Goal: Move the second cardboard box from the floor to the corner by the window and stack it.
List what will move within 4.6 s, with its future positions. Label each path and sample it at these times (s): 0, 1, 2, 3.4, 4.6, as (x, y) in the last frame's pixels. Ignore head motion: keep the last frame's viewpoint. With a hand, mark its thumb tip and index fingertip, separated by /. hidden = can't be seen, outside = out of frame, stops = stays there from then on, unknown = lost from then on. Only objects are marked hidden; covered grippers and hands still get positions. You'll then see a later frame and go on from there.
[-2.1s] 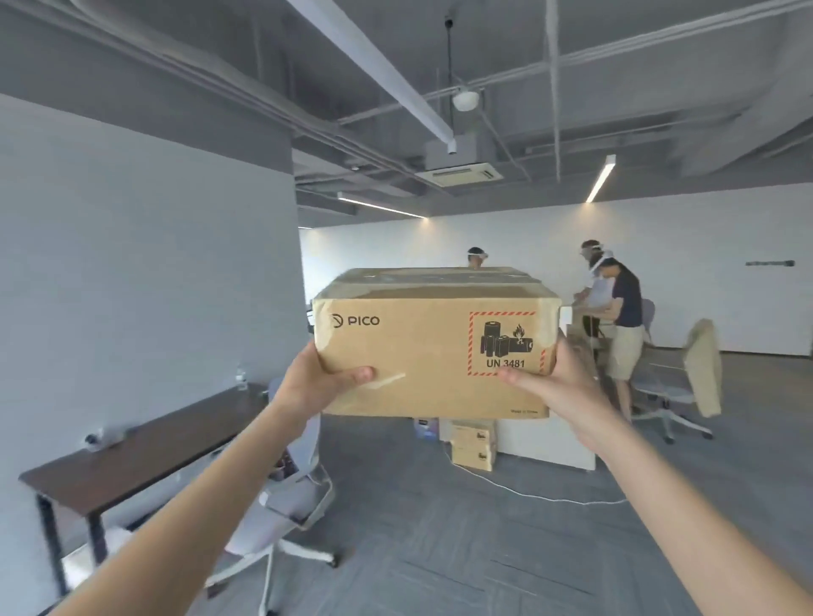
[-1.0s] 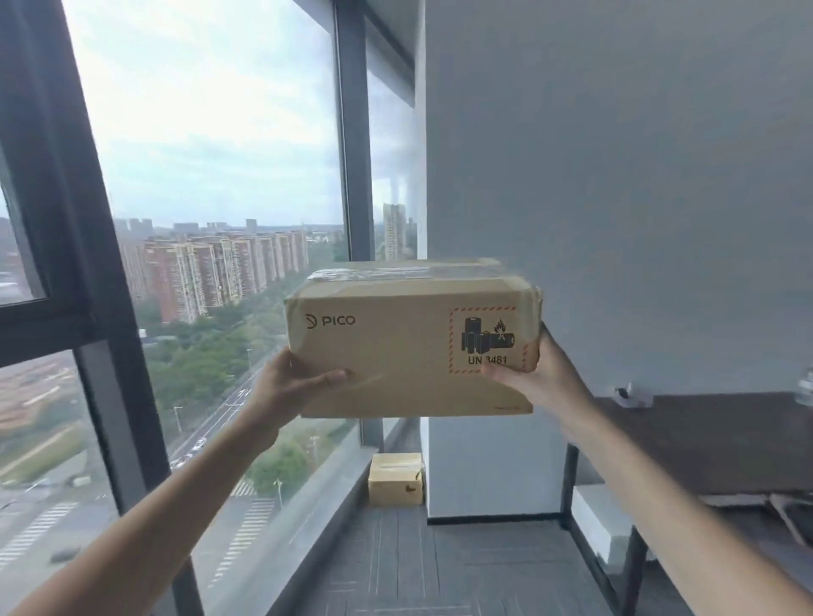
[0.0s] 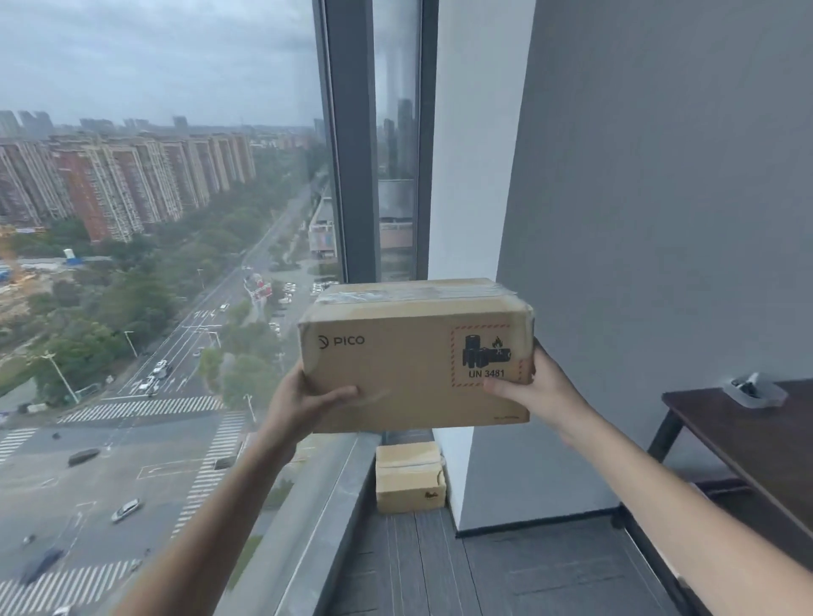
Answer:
PICO cardboard box: (417, 358) (403, 367) (412, 444) (411, 426) hidden
left hand: (359, 396)/(341, 368) (378, 372)/(366, 369) (391, 469)/(379, 460) (408, 453)/(404, 449) outside
right hand: (481, 383)/(497, 339) (426, 375)/(436, 359) (433, 474)/(442, 460) (437, 442)/(440, 442) outside

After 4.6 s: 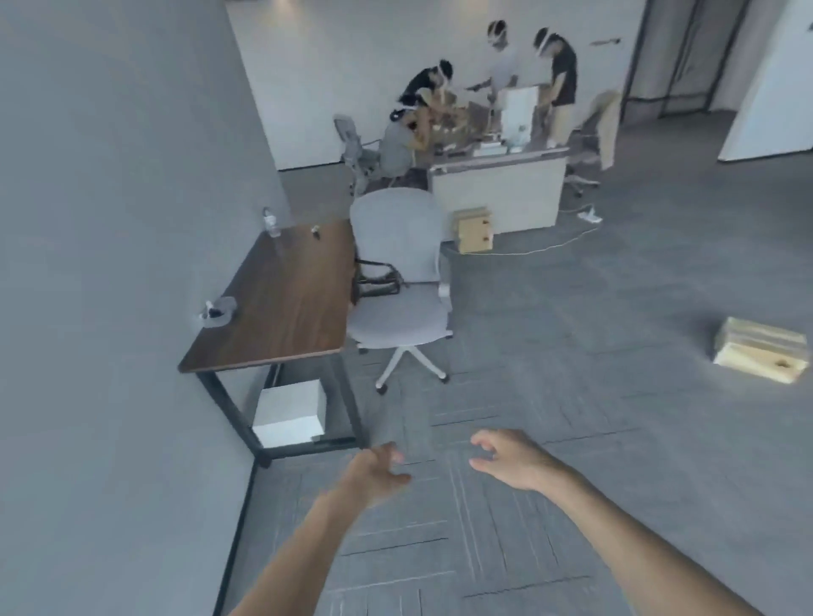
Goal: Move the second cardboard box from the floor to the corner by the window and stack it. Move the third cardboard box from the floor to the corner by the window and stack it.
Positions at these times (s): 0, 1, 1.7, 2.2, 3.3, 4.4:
left hand: (408, 478)/(400, 460) outside outside outside (756, 338)/(739, 336) (750, 334)/(734, 332)
right hand: (472, 459)/(473, 443) outside outside outside (808, 350)/(812, 355) (792, 338)/(795, 345)

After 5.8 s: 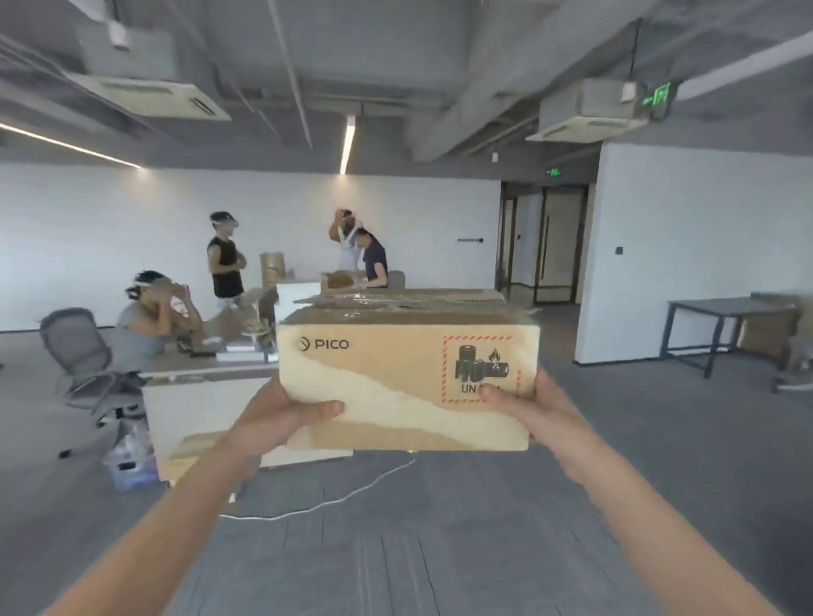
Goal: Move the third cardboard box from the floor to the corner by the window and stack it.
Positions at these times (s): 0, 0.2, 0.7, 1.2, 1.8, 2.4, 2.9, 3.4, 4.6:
PICO cardboard box with torn tape: (409, 372) (347, 320) hidden hidden hidden hidden hidden hidden hidden
left hand: (350, 414)/(335, 372) (246, 375)/(222, 314) unknown
right hand: (479, 393)/(490, 366) (446, 348)/(460, 305) unknown

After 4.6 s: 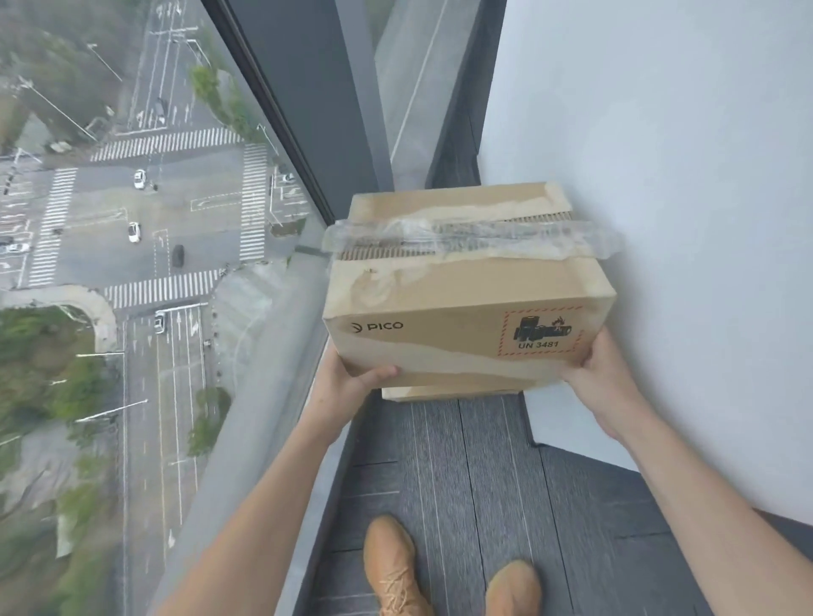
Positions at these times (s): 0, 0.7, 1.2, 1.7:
left hand: (392, 376)/(372, 338) (409, 394)/(398, 376) (414, 395)/(403, 382) (408, 402)/(400, 383)
right hand: (550, 374)/(558, 320) (536, 387)/(539, 377) (540, 383)/(545, 372) (539, 391)/(550, 371)

